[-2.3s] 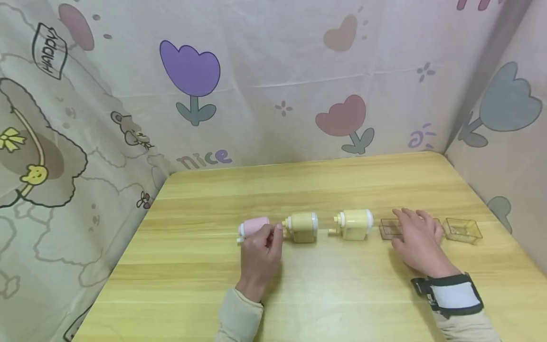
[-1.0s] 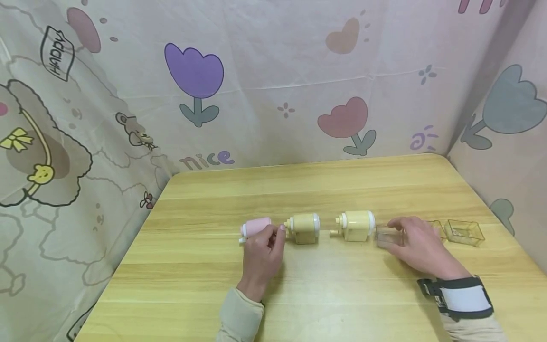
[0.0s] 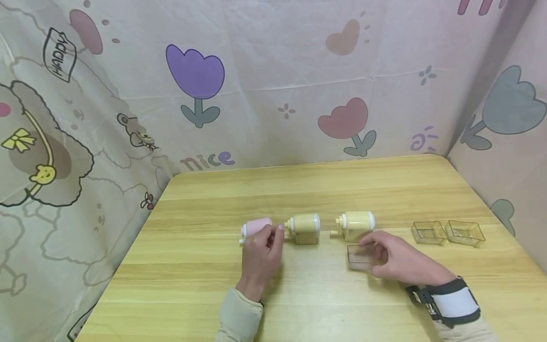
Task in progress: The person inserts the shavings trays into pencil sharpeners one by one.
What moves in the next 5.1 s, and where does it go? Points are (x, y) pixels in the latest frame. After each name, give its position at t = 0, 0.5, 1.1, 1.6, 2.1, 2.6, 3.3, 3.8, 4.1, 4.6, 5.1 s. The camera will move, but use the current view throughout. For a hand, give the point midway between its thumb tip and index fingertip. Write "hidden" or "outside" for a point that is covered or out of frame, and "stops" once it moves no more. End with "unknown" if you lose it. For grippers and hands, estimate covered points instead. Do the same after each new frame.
pink pencil sharpener: (256, 228) (256, 228) (256, 228) (261, 228) (267, 238) (295, 251) (303, 251) stops
clear pinkish shavings tray: (361, 257) (354, 261) (348, 262) (348, 262) (349, 261) (349, 261) (347, 261) (340, 260) (335, 259) (330, 258) (326, 259)
left hand: (275, 237) (274, 236) (269, 226) (260, 233) (263, 239) (292, 252) (301, 254) stops
right hand: (363, 262) (357, 265) (350, 266) (350, 266) (351, 265) (351, 264) (349, 265) (342, 264) (337, 262) (330, 259) (324, 261)

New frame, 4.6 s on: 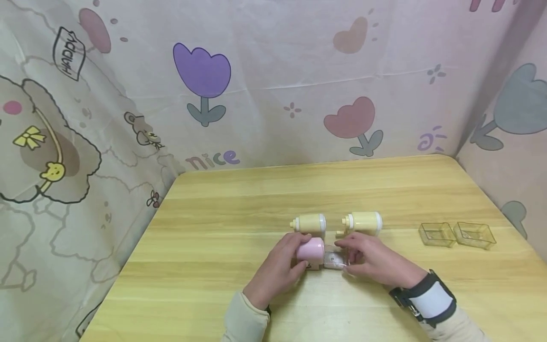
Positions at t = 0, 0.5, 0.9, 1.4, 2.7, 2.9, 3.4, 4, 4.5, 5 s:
clear pinkish shavings tray: (336, 258) (332, 259) (329, 260) (328, 260) (326, 261) stops
right hand: (336, 260) (330, 262) (326, 261) (324, 262) (319, 261) (319, 260) (318, 259) (317, 260) stops

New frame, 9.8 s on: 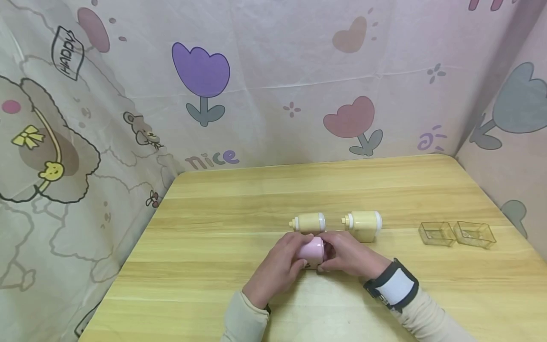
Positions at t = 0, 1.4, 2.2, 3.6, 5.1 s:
pink pencil sharpener: (309, 251) (273, 237) stops
clear yellow shavings tray: (436, 234) (436, 234) (436, 234) (417, 229) (382, 259)
left hand: (304, 252) (311, 260) (310, 267) stops
right hand: (311, 260) (408, 226) (426, 230) (417, 231) (384, 262)

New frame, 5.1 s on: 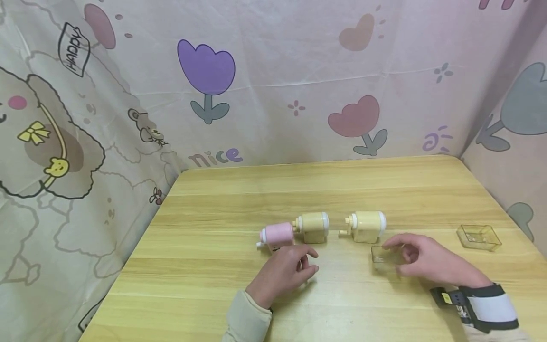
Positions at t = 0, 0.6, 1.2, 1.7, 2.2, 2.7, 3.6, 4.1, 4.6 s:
yellow pencil sharpener: (313, 227) (313, 227) (313, 227) (313, 227) (313, 227) (314, 225) (319, 248) (319, 253) (319, 253)
clear yellow shavings tray: (387, 259) (366, 268) (359, 266) (355, 265) stops
left hand: (312, 267) (313, 267) (313, 267) (313, 265) (315, 246) (308, 226) (312, 247) (313, 252) (311, 253)
right hand: (388, 262) (371, 270) (362, 269) (358, 266) stops

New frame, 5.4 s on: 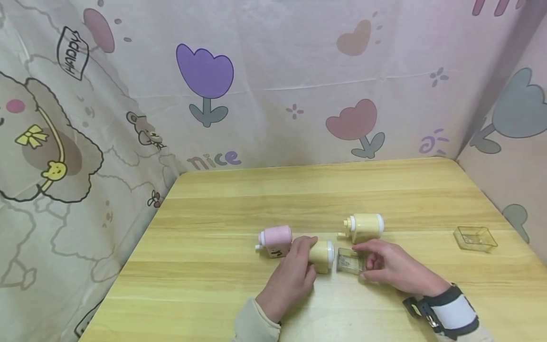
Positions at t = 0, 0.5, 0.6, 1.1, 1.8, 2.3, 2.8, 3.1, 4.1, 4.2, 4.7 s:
clear yellow shavings tray: (350, 261) (344, 262) (344, 261) (340, 262) (338, 264) (337, 265) stops
right hand: (353, 266) (348, 266) (347, 266) (343, 265) (340, 265) (339, 265) (336, 265) (334, 264) (330, 262) stops

